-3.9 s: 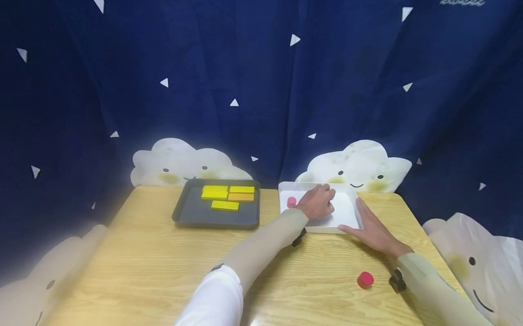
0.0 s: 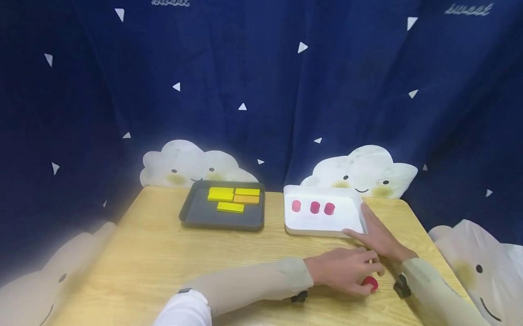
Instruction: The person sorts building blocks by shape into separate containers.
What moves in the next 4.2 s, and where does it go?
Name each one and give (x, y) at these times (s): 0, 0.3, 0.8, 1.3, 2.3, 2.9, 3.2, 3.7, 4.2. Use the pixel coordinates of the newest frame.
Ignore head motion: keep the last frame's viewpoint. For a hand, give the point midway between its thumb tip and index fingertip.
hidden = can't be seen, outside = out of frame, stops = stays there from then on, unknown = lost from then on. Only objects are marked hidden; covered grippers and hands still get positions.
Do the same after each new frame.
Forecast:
red cylinder block: (370, 284) (369, 285) (372, 285) (369, 287) (343, 286) (325, 283) (320, 276) (325, 257) (324, 230)
left hand: (377, 280) (380, 285) (377, 289) (374, 290) (346, 290) (330, 285) (325, 278) (332, 259) (329, 232)

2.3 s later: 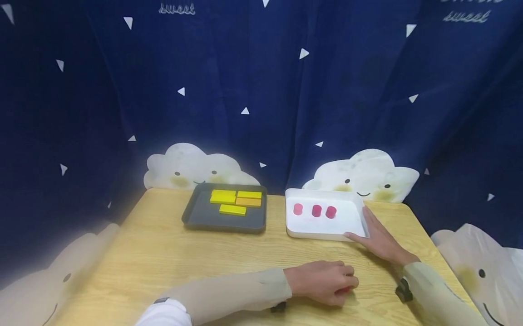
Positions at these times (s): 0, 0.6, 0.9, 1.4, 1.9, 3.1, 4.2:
red cylinder block: (344, 289) (327, 285) (322, 279) (326, 260) (325, 232) (313, 216) (312, 217)
left hand: (348, 293) (332, 287) (327, 281) (333, 262) (330, 234) (319, 215) (318, 217)

